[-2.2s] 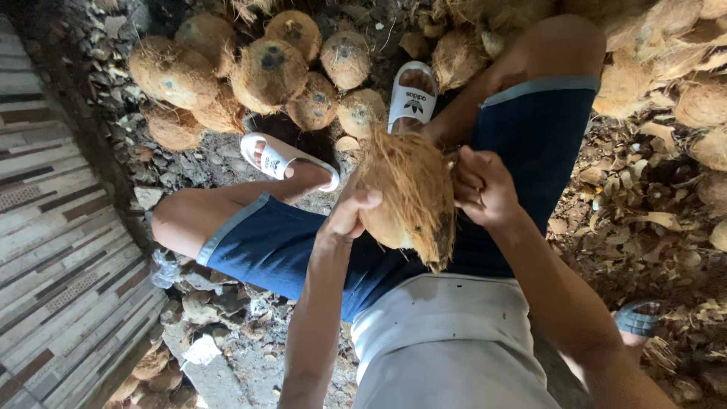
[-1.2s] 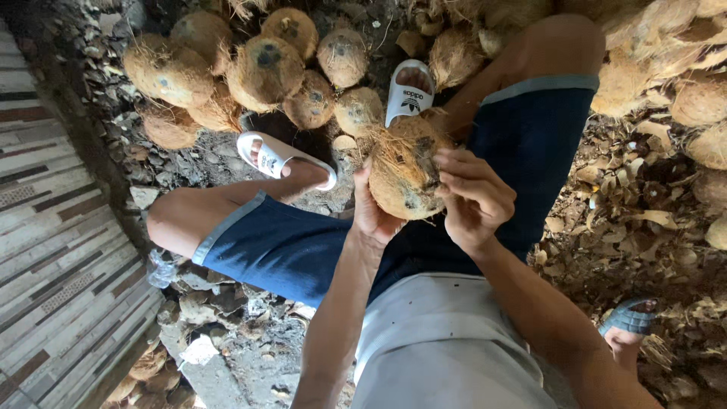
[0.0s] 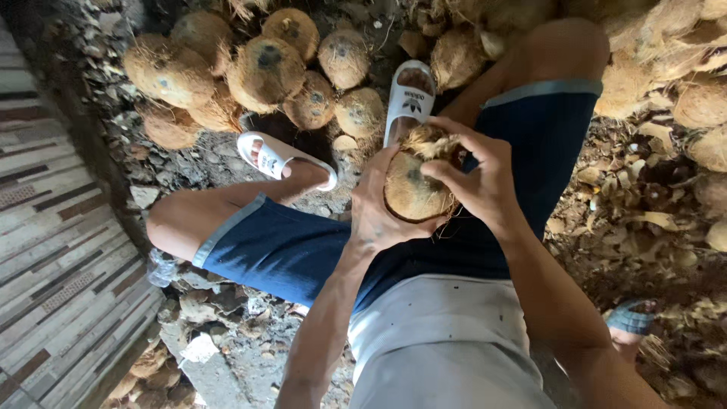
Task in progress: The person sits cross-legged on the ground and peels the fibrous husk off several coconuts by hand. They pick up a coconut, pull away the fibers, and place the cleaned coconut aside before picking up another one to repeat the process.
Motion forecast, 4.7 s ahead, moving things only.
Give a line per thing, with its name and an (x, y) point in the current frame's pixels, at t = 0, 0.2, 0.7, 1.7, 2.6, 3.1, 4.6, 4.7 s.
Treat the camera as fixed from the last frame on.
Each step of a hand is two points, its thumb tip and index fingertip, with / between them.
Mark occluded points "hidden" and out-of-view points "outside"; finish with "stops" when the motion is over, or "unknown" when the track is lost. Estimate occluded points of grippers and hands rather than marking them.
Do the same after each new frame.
brown fibrous coconut: (420, 177) (425, 185) (423, 193) (416, 201) (394, 201) (392, 194) (398, 188) (398, 188)
left hand: (443, 228)/(397, 149) (444, 235)/(403, 153) (439, 240)/(404, 156) (414, 244)/(395, 160) (376, 233)/(385, 153) (382, 222)/(362, 151) (386, 218)/(375, 147) (385, 209)/(374, 153)
right hand: (426, 162)/(434, 126) (437, 150)/(436, 141) (435, 168)/(434, 132) (427, 162)/(418, 150) (443, 126)/(457, 175) (439, 127)/(434, 158) (445, 129)/(454, 165) (449, 132)/(458, 168)

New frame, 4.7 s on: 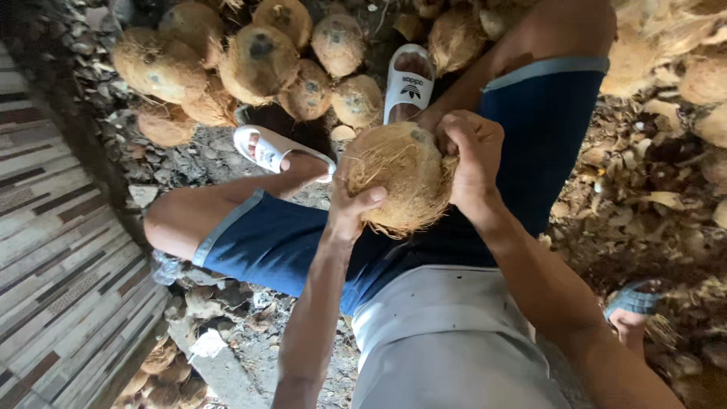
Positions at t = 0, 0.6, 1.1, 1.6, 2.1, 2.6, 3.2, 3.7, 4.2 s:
brown fibrous coconut: (394, 178) (382, 174) (375, 163) (383, 168) (392, 164) (385, 168) (402, 173) (393, 146) (384, 147)
left hand: (382, 201)/(368, 143) (364, 204)/(340, 133) (374, 202)/(324, 135) (388, 204)/(341, 140) (416, 209)/(351, 144) (411, 213)/(339, 153) (316, 147)/(394, 150) (347, 145)/(377, 131) (322, 145)/(365, 128)
right hand: (445, 118)/(455, 155) (435, 103)/(438, 149) (428, 156)/(433, 105) (429, 141)/(428, 150) (431, 124)/(453, 156) (448, 116)/(449, 152) (415, 176)/(400, 154) (430, 195)/(431, 147) (444, 174)/(430, 159)

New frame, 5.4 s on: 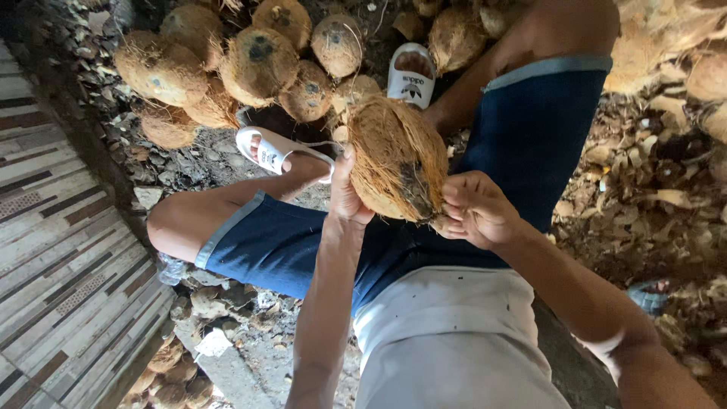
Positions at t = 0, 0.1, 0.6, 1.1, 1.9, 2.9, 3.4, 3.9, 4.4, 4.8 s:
brown fibrous coconut: (395, 159) (396, 161) (385, 162) (397, 165) (406, 159) (401, 161) (394, 156) (401, 163) (402, 168) (405, 173)
left hand: (352, 143)/(380, 133) (353, 144)/(381, 134) (353, 157)/(368, 137) (357, 150)/(382, 136) (366, 136)/(395, 132) (359, 131)/(396, 137) (353, 128)/(394, 134) (364, 135)/(407, 144) (362, 141)/(411, 149) (372, 145)/(420, 158)
right hand: (444, 198)/(463, 219) (440, 198)/(458, 222) (415, 205)/(445, 238) (444, 204)/(454, 213) (478, 145)/(447, 158) (436, 139)/(426, 146) (419, 173)/(414, 139) (437, 130)/(422, 149) (406, 171)/(407, 123) (424, 138)/(427, 163)

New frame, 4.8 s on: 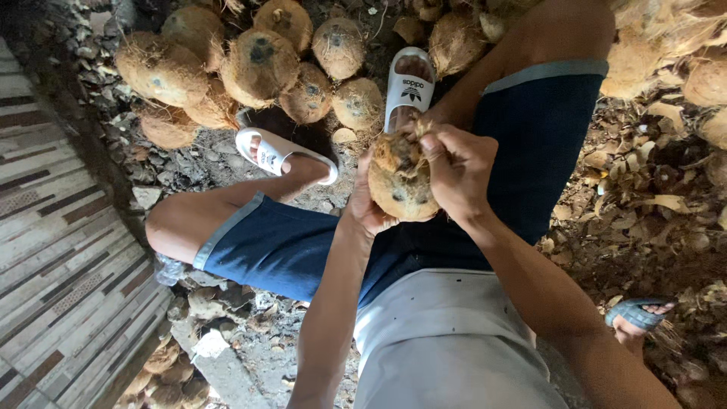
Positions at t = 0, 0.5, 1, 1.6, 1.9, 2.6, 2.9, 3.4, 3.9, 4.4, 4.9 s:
brown fibrous coconut: (406, 174) (405, 164) (398, 165) (399, 164) (395, 157) (401, 158) (402, 154) (400, 158) (402, 148) (399, 146) (403, 137)
left hand: (372, 146)/(420, 160) (367, 141)/(410, 144) (355, 138)/(404, 142) (353, 136)/(407, 136) (366, 133)/(396, 128) (373, 141)/(406, 127) (359, 210)/(379, 134) (370, 134)/(399, 130) (367, 130)/(369, 121) (372, 111)/(375, 106) (397, 118)/(356, 102)
right hand: (424, 139)/(427, 164) (450, 108)/(430, 146) (409, 192)/(402, 143) (403, 202)/(389, 194) (406, 162)/(395, 161) (407, 163)/(400, 167) (440, 129)/(418, 152) (402, 156)/(398, 159) (449, 125)/(425, 142) (432, 166)/(415, 173) (483, 132)/(457, 168)

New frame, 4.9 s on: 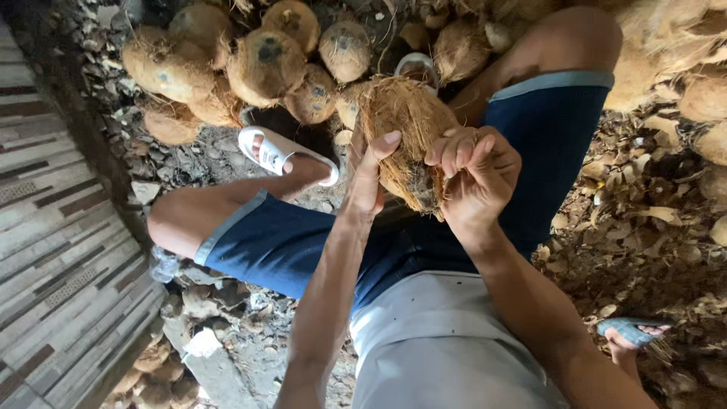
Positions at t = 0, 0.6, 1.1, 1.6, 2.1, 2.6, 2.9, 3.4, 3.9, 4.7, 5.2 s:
brown fibrous coconut: (410, 141) (399, 148) (405, 152) (413, 156) (415, 167) (412, 158) (410, 155) (413, 158) (404, 170) stops
tuft of coconut husk fibers: hidden hidden hidden hidden hidden hidden hidden hidden (439, 149) (450, 123) (477, 108)
left hand: (407, 122)/(363, 105) (384, 134)/(388, 121) (397, 133)/(396, 124) (397, 139)/(403, 129) (399, 143)/(415, 135) (409, 133)/(391, 111) (398, 135)/(406, 121) (422, 141)/(386, 109) (380, 142)/(410, 140) (396, 142)/(377, 118) (388, 180)/(401, 147)
right hand: (490, 139)/(462, 173) (444, 157)/(420, 166) (475, 133)/(453, 170) (463, 170)/(444, 156) (459, 152)/(430, 189) (487, 124)/(476, 154) (448, 174)/(417, 176) (503, 118)/(496, 146) (418, 184)/(408, 162) (464, 150)/(438, 174) (473, 126)/(479, 151)

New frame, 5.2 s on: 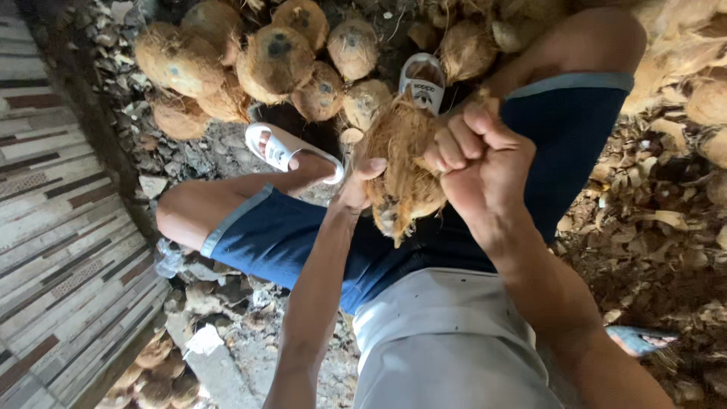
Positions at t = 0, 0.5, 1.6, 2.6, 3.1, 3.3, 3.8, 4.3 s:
brown fibrous coconut: (407, 165) (402, 170) (395, 128) (411, 152) (424, 161) (418, 158) stops
tuft of coconut husk fibers: (486, 105) (432, 141) (414, 134) (461, 98) (505, 77) (430, 159) (476, 96) (516, 65)
left hand: (396, 177)/(409, 145) (364, 153)/(408, 135) (414, 182)/(390, 131) (414, 212)/(414, 170) (417, 201)/(391, 156) (408, 207)/(408, 155) (414, 217)/(386, 151) (420, 214)/(395, 140)
right hand: (482, 122)/(487, 147) (426, 160)/(410, 169) (406, 163)/(415, 172) (484, 130)/(453, 161) (521, 93)/(485, 119) (432, 185)/(417, 133) (500, 123)/(467, 152) (516, 104)/(509, 128)

